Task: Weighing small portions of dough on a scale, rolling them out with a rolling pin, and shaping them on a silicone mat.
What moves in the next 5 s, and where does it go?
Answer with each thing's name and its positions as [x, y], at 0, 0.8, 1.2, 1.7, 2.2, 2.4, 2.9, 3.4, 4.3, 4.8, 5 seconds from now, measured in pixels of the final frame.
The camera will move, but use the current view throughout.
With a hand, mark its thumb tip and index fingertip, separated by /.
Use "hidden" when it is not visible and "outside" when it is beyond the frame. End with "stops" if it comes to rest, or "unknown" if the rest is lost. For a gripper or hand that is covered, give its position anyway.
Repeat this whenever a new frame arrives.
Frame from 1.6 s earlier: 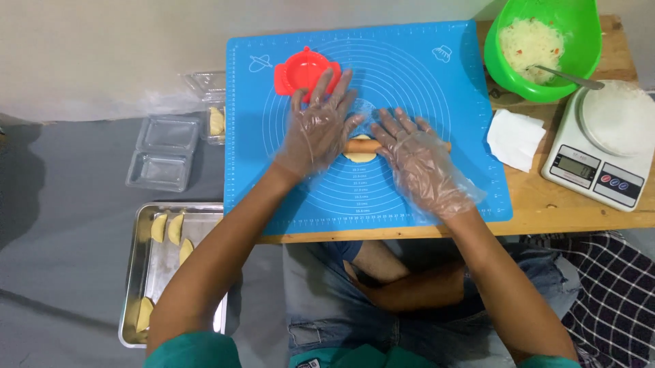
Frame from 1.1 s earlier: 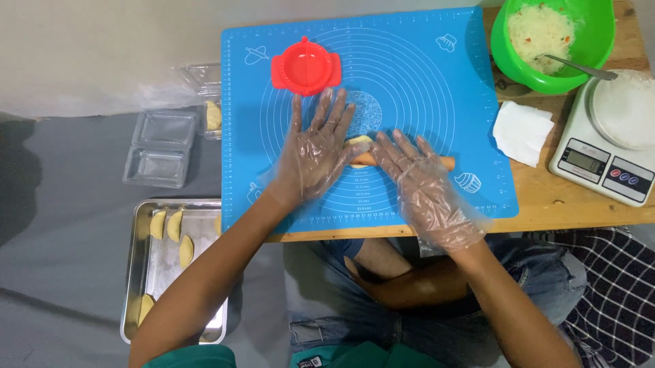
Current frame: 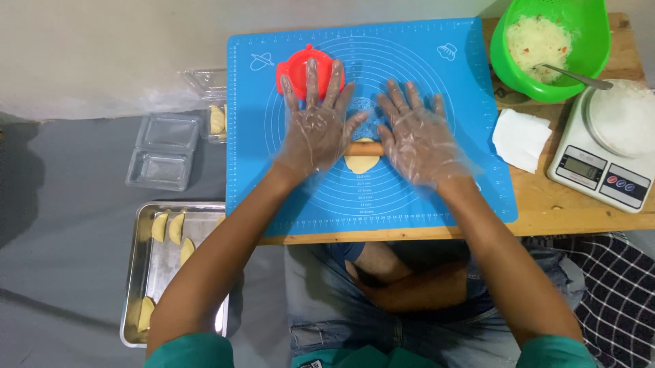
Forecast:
wooden rolling pin: [368, 149] [365, 142] [370, 162] [371, 176] [374, 209] [377, 216] [378, 181] [373, 151] [374, 181] [373, 198] [373, 177]
flat piece of yellow dough: [362, 156] [358, 152] [361, 157] [360, 156] [360, 159] [367, 158] [357, 156] [361, 156] [365, 165] [364, 171] [365, 171]
left hand: [364, 114]/[351, 79] [367, 107]/[355, 71] [367, 145]/[355, 106] [363, 180]/[339, 140] [359, 158]/[354, 147] [367, 149]/[367, 141] [369, 142]/[366, 137] [368, 123]/[357, 100] [365, 173]/[342, 134] [352, 177]/[338, 146] [353, 156]/[333, 128]
right hand: [378, 123]/[381, 94] [367, 122]/[372, 93] [369, 167]/[374, 130] [369, 204]/[371, 161] [385, 226]/[363, 201] [389, 229]/[363, 209] [389, 186]/[374, 175] [408, 165]/[380, 144] [411, 205]/[387, 190] [406, 205]/[387, 198] [399, 185]/[383, 178]

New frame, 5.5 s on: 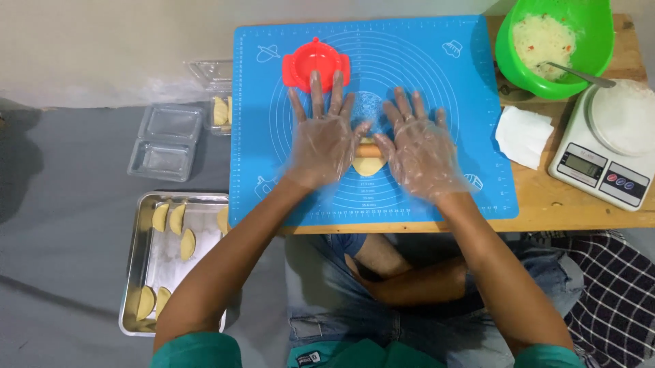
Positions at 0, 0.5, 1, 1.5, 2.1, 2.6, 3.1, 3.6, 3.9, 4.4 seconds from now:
wooden rolling pin: [370, 150] [370, 123] [376, 93] [373, 103] [373, 103] [373, 124] [380, 148] [380, 144] [382, 154] [384, 172]
left hand: [367, 120]/[350, 93] [371, 75]/[355, 45] [380, 134]/[369, 122] [384, 141]/[383, 126] [351, 135]/[349, 120] [329, 124]/[338, 121] [383, 124]/[373, 99] [389, 109]/[374, 81] [387, 131]/[371, 93] [383, 163]/[364, 121]
right hand: [375, 131]/[387, 104] [379, 89]/[386, 63] [393, 86]/[399, 93] [375, 163]/[385, 136] [382, 135]/[394, 127] [402, 131]/[396, 120] [390, 145]/[395, 117] [390, 136]/[394, 103] [391, 162]/[392, 125] [399, 191]/[388, 157]

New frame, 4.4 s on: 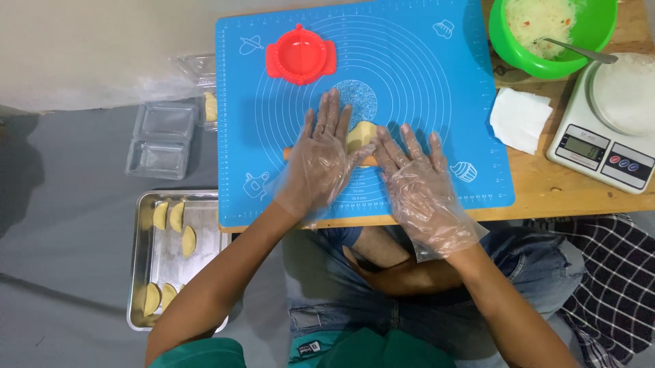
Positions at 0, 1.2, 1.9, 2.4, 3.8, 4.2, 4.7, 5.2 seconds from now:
wooden rolling pin: [366, 158] [358, 124] [361, 93] [361, 86] [357, 115] [359, 123] [356, 110] [365, 134]
flat piece of yellow dough: [361, 142] [357, 137] [358, 132] [356, 136] [351, 129] [352, 130] stops
left hand: [367, 149]/[347, 107] [362, 97]/[343, 64] [359, 55]/[340, 51] [356, 124]/[348, 117] [325, 76]/[322, 64] [350, 89]/[333, 72] [346, 63]/[325, 38] [355, 118]/[335, 83]
right hand: [386, 176]/[373, 143] [370, 104]/[379, 78] [381, 62]/[373, 48] [377, 99]/[379, 86] [386, 118]/[378, 102] [365, 105]/[362, 84] [356, 72]/[357, 38] [371, 125]/[364, 90]

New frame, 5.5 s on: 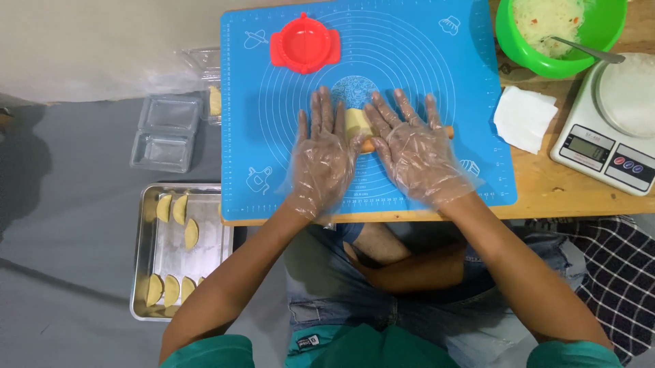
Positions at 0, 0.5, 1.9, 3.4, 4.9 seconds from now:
wooden rolling pin: [372, 144] [372, 163] [360, 92] [354, 81] [373, 132]
left hand: [362, 135]/[339, 102] [360, 167]/[341, 135] [351, 34]/[336, 28] [354, 105]/[348, 103] [375, 89]/[357, 66]
right hand: [376, 142]/[368, 108] [383, 173]/[380, 145] [364, 30]/[370, 34] [376, 116]/[377, 107] [393, 141]/[384, 113]

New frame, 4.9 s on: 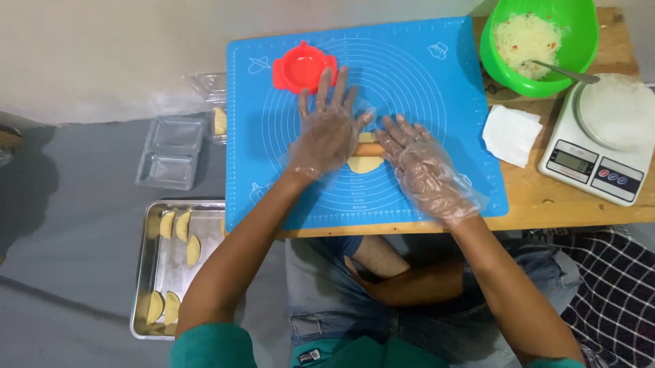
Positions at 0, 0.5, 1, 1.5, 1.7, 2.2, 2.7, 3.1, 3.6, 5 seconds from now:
wooden rolling pin: [368, 149] [368, 169] [364, 182] [369, 164] [366, 152] [364, 123] [360, 110] [355, 98] [360, 101] [365, 135]
flat piece of yellow dough: [365, 152] [369, 157] [363, 157] [366, 159] [364, 158] [361, 150] [361, 150] [358, 152] [361, 139] [362, 139]
left hand: [369, 111]/[353, 90] [371, 150]/[358, 117] [362, 177]/[347, 144] [360, 140]/[342, 114] [363, 121]/[346, 97] [365, 71]/[347, 46] [353, 126]/[335, 136] [354, 139]/[350, 134] [351, 135]/[346, 129] [361, 105]/[353, 89]
right hand: [387, 158]/[377, 132] [409, 194]/[380, 169] [387, 214]/[375, 174] [376, 166]/[386, 134] [375, 132]/[388, 104] [373, 80]/[378, 54] [367, 81]/[382, 92] [372, 128]/[364, 108] [373, 133]/[371, 133] [377, 134]/[377, 106]

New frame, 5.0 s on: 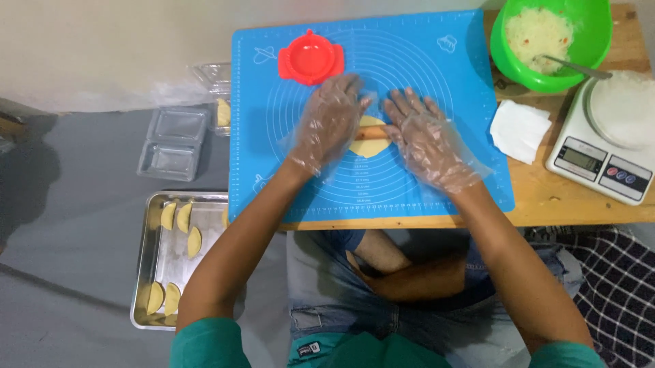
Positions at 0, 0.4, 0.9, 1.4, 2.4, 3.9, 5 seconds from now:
wooden rolling pin: [372, 133] [377, 145] [379, 165] [380, 172] [372, 114] [376, 102] [375, 139]
left hand: [370, 102]/[361, 85] [366, 125]/[362, 101] [358, 144]/[351, 111] [353, 159]/[354, 127] [371, 60]/[357, 30] [360, 147]/[356, 137] [368, 106]/[358, 88]
right hand: [385, 132]/[386, 103] [395, 153]/[384, 124] [410, 192]/[386, 157] [405, 181]/[388, 161] [377, 82]/[388, 51] [392, 131]/[390, 128] [398, 147]/[389, 129]

